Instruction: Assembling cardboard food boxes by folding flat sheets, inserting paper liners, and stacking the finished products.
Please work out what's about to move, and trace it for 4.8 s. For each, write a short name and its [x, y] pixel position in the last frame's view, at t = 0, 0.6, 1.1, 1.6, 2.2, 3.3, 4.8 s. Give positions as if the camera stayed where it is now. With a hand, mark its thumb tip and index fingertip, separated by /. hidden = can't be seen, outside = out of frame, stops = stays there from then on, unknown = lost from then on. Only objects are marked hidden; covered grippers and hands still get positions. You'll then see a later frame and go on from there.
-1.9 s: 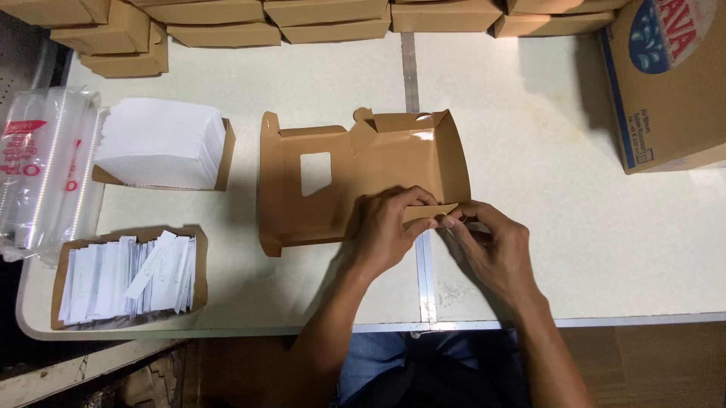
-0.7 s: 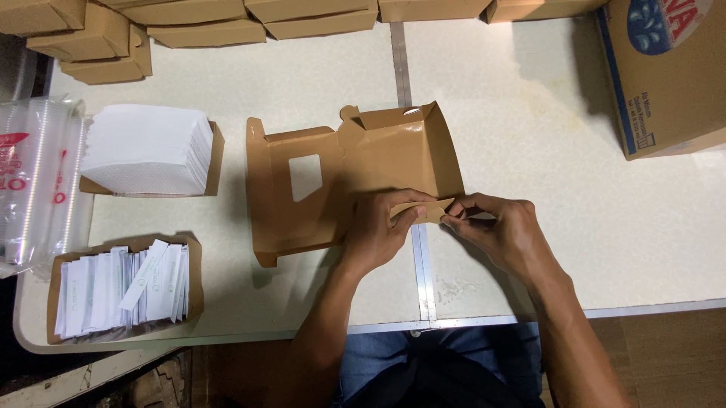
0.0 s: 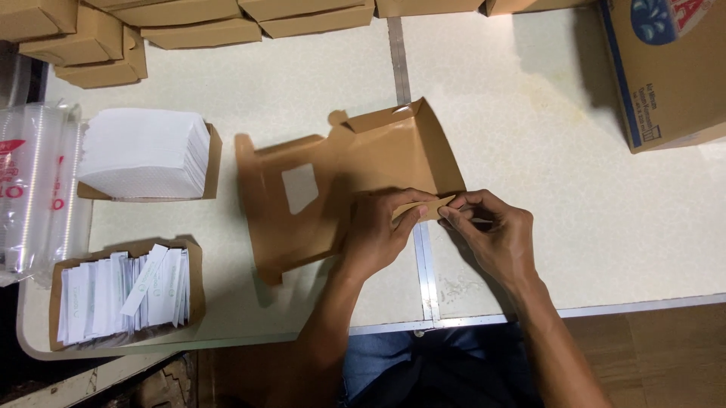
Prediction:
brown cardboard food box with window: [349, 190] [363, 188] [381, 206] [380, 216] [379, 222] [394, 211] [482, 166]
left hand: [425, 204]/[436, 197] [439, 202]/[445, 190] [483, 205]/[493, 189] [480, 209]/[485, 188] [476, 209]/[476, 184] [501, 213]/[517, 190] [391, 234]/[381, 204]
right hand: [443, 213]/[449, 208] [473, 208]/[485, 185] [504, 198]/[516, 175] [479, 210]/[508, 173] [492, 205]/[514, 174] [499, 201]/[519, 165] [581, 176]/[564, 183]

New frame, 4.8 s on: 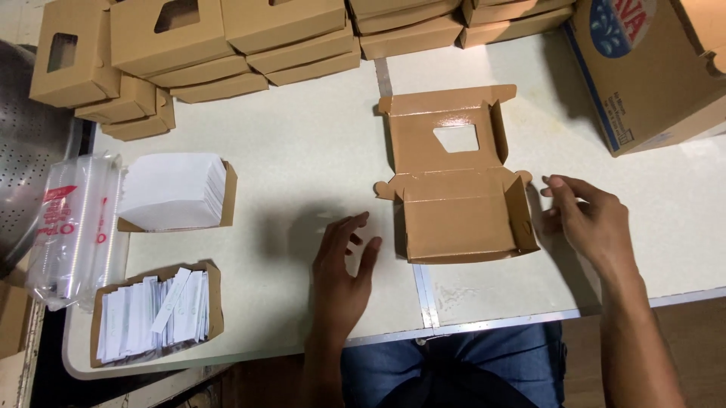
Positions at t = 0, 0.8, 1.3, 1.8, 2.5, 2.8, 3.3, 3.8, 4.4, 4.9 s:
brown cardboard food box with window: [454, 176] [438, 172] [411, 184] [419, 192] [406, 204] [402, 210] [402, 211] [412, 202] [417, 204] [417, 190]
left hand: [377, 241]/[370, 217] [477, 264]/[475, 222] [451, 238]/[449, 241] [450, 236]/[446, 246] [435, 229]/[439, 232] [433, 228]/[430, 233] [439, 231]/[434, 241] [442, 240]/[432, 249] [446, 240]/[441, 246] [446, 232]/[440, 240]
right hand: [554, 179]/[542, 188] [504, 199]/[505, 184] [479, 222]/[466, 209] [474, 206]/[459, 201] [453, 242]/[440, 199] [454, 246]/[432, 208] [457, 219]/[446, 217] [458, 218]/[453, 228] [464, 236]/[467, 246] [462, 234]/[456, 208]

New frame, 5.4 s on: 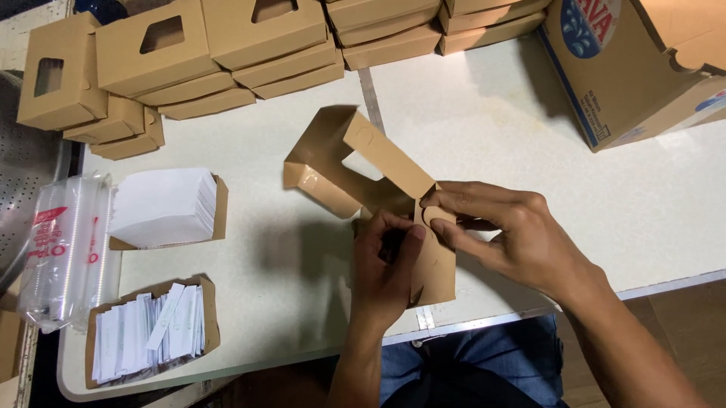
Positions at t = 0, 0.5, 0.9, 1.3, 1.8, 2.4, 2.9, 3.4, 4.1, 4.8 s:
brown cardboard food box with window: [386, 204] [387, 206] [390, 206] [388, 207] [388, 213] [396, 216] [402, 227] [402, 227] [405, 239] [409, 244]
left hand: [419, 229]/[414, 239] [417, 227]/[412, 239] [420, 225]/[413, 234] [418, 223]/[403, 234] [419, 225]/[419, 206] [414, 228]/[423, 210] [418, 239]/[427, 216] [419, 240]/[428, 219] [424, 244]/[438, 244] [426, 245]/[438, 226]
right hand: [438, 230]/[431, 199] [433, 220]/[419, 207] [435, 213]/[434, 209] [443, 212]/[432, 194] [437, 218]/[436, 189] [454, 218]/[448, 188] [458, 245]/[448, 215] [463, 244]/[460, 220] [474, 255]/[460, 237] [474, 280]/[459, 241]

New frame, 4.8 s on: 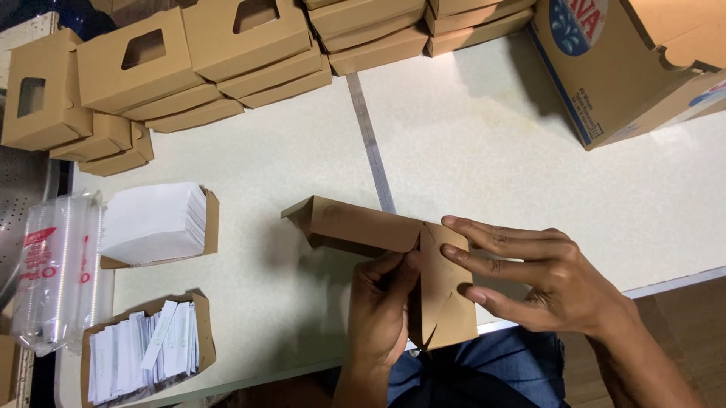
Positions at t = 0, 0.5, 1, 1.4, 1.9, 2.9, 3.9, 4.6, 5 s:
brown cardboard food box with window: [399, 256] [410, 261] [413, 248] [471, 205] [447, 217] stops
left hand: [416, 256]/[428, 236] [432, 257]/[442, 249] [444, 235]/[454, 240] [346, 288]/[340, 256] [416, 273]/[382, 233] [436, 257]/[416, 229] [425, 260]/[438, 249] [433, 256]/[443, 244] [433, 264]/[438, 256]
right hand: [466, 291]/[449, 252] [463, 297]/[457, 255] [465, 330]/[497, 194] [596, 196]/[517, 189] [532, 176]/[471, 195] [457, 239]/[457, 237] [460, 221]/[463, 246] stops

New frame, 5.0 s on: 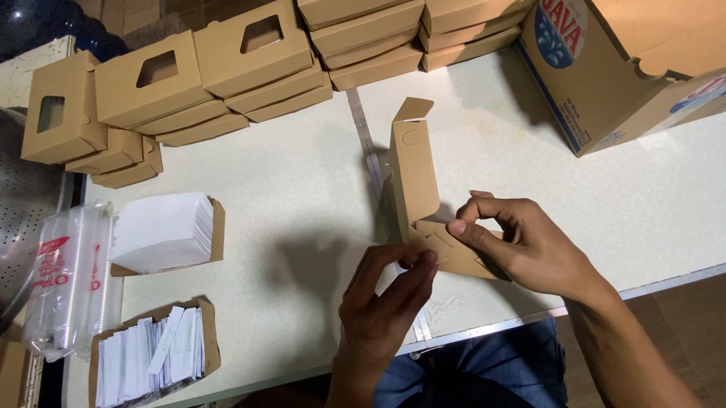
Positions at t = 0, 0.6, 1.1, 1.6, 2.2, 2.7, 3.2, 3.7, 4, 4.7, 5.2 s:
brown cardboard food box with window: [437, 218] [437, 222] [448, 222] [446, 228] [448, 227] [448, 228] [460, 196] [422, 193] [382, 208] [375, 207] [379, 211]
left hand: [428, 264]/[432, 254] [437, 269]/[436, 263] [427, 272]/[431, 269] [421, 276]/[420, 273] [423, 277]/[423, 269] [429, 278]/[429, 271] [423, 281]/[366, 202] [419, 278]/[388, 216] [422, 254]/[426, 223] [370, 252]/[367, 260] [394, 277]/[394, 266]
right hand: [452, 224]/[462, 248] [447, 228]/[472, 257] [455, 239]/[436, 233] [442, 244]/[415, 248] [441, 242]/[430, 243] [436, 244]/[438, 268] [443, 271]/[438, 261] [443, 254]/[448, 257] [436, 259]/[452, 270] [411, 248]/[403, 245] [436, 274]/[438, 262]

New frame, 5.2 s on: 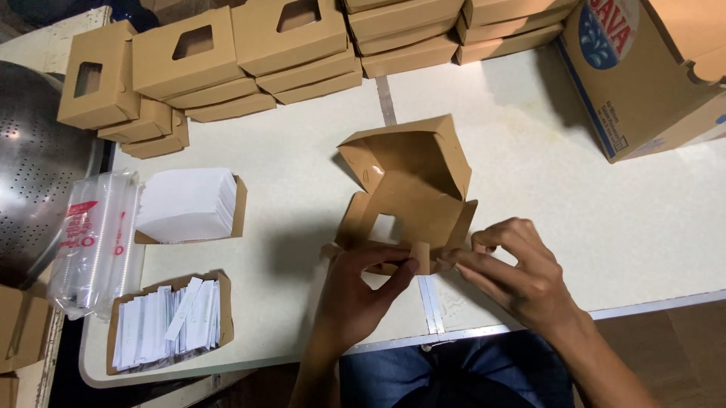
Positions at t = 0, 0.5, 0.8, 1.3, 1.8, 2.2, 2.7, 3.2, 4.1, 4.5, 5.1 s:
brown cardboard food box with window: [405, 198] [406, 206] [419, 208] [418, 208] [418, 208] [417, 207] [415, 205] [408, 202] [392, 206] stops
left hand: [415, 265]/[414, 254] [438, 252]/[431, 279] [441, 253]/[432, 285] [435, 254]/[425, 281] [435, 260]/[427, 284] [434, 255]/[426, 281] [434, 252]/[429, 277] [428, 262]/[427, 279] [424, 267]/[432, 268] [423, 265]/[430, 263] [428, 267]/[429, 262]
right hand: [457, 266]/[461, 254] [466, 278]/[461, 268] [462, 270]/[454, 268] [456, 272]/[448, 271] [452, 278]/[444, 274] [451, 272]/[446, 272] [452, 273]/[445, 271] [451, 274]/[438, 272] [454, 274]/[438, 270] [451, 272]/[435, 268] [443, 273]/[442, 277]

